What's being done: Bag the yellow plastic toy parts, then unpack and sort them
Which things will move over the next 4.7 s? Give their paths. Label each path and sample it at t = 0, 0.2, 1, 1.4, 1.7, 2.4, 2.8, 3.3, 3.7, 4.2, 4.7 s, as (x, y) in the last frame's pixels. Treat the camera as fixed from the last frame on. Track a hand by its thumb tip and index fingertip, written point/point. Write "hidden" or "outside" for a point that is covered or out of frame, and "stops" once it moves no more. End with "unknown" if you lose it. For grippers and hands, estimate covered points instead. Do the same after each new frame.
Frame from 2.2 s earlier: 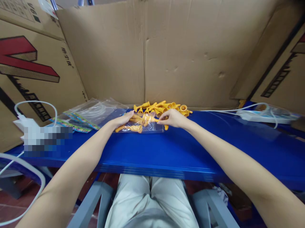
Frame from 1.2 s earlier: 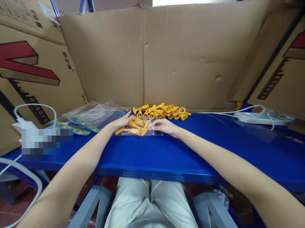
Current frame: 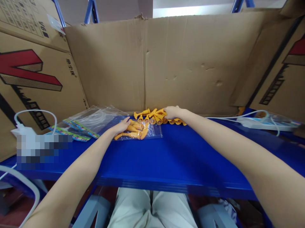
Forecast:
yellow plastic toy horn: hidden (165, 113) (177, 104) (179, 125) (177, 131) (174, 125) (159, 132) (153, 131) (150, 127) (149, 129) (148, 129)
right hand: (166, 119)/(164, 116) (167, 119)/(162, 116) (173, 96)/(177, 91) (168, 122)/(167, 110) (168, 129)/(164, 119) (179, 128)/(179, 128) (165, 133)/(164, 133) (157, 133)/(156, 134) (156, 130)/(155, 131) (156, 127)/(156, 124) (156, 131)/(157, 130)

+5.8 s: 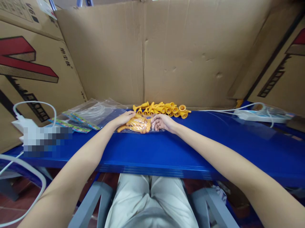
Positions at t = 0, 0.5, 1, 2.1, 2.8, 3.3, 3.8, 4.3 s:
clear plastic bag with colorful header: (140, 124) (141, 128) (150, 135) (156, 132) stops
right hand: (154, 117)/(152, 120) (159, 119)/(162, 121) (168, 117)/(175, 123) (168, 117)/(168, 116) (169, 120)/(169, 117) (171, 118)/(170, 121) (160, 120)/(161, 117) (156, 118)/(156, 122)

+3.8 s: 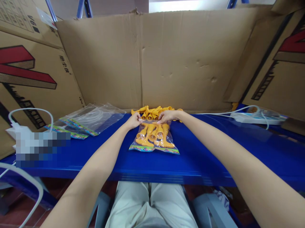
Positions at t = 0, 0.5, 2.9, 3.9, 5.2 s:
clear plastic bag with colorful header: (153, 137) (153, 136) hidden (211, 119) (211, 119)
clear plastic bag with colorful header: hidden hidden (102, 118) (102, 119) (119, 122)
left hand: (142, 121)/(140, 118) (145, 114)/(141, 112) (144, 125)/(143, 127) (126, 122)/(126, 120) (130, 122)/(125, 127)
right hand: (158, 124)/(160, 121) (155, 123)/(154, 126) unknown

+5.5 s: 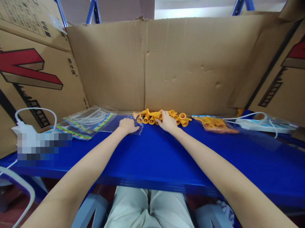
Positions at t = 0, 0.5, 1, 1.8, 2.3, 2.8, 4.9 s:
clear plastic bag with colorful header: (121, 124) (120, 123) (120, 121) (138, 123) (137, 119) (149, 124) (136, 129)
yellow plastic toy horn: (157, 115) (156, 115) (144, 122) (148, 125) (143, 121) (143, 120) (128, 130)
left hand: (140, 126)/(131, 126) (133, 127)/(133, 127) (130, 123)/(130, 125) (142, 123)/(142, 126) (123, 112)/(119, 108) (129, 117)/(130, 114) (132, 123)/(131, 122)
right hand: (158, 119)/(160, 112) (160, 120)/(159, 116) (150, 121)/(153, 121) (146, 125)/(149, 125) (148, 123)/(151, 122) (149, 123)/(150, 123) (168, 116)/(170, 112)

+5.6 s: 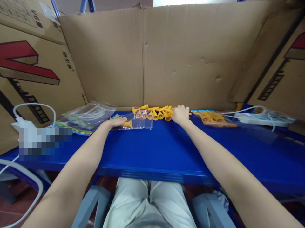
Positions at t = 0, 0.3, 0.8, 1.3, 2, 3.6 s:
clear plastic bag with colorful header: (132, 122) (132, 122) (132, 123) (134, 124) (143, 125) hidden
yellow plastic toy horn: (171, 110) (168, 104) (157, 119) (145, 120) (146, 122) (130, 122)
left hand: (127, 117)/(126, 117) (127, 118)/(127, 117) (129, 119)/(129, 117) (132, 120)/(131, 116) (144, 121)/(143, 116) unknown
right hand: (173, 114)/(174, 113) (172, 107)/(173, 104) (162, 122)/(161, 119) (147, 123)/(145, 119) (147, 124)/(144, 122) (142, 106)/(141, 109)

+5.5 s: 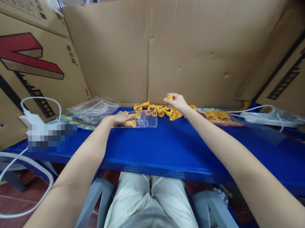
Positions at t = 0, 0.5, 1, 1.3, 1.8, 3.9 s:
yellow plastic toy horn: (173, 106) (162, 123) (157, 119) (153, 120) (149, 121) (143, 117)
right hand: (165, 100)/(165, 96) (160, 126)/(159, 120) (160, 121)/(159, 122) (156, 121)/(156, 120) (151, 122)/(153, 122) (163, 106)/(161, 105)

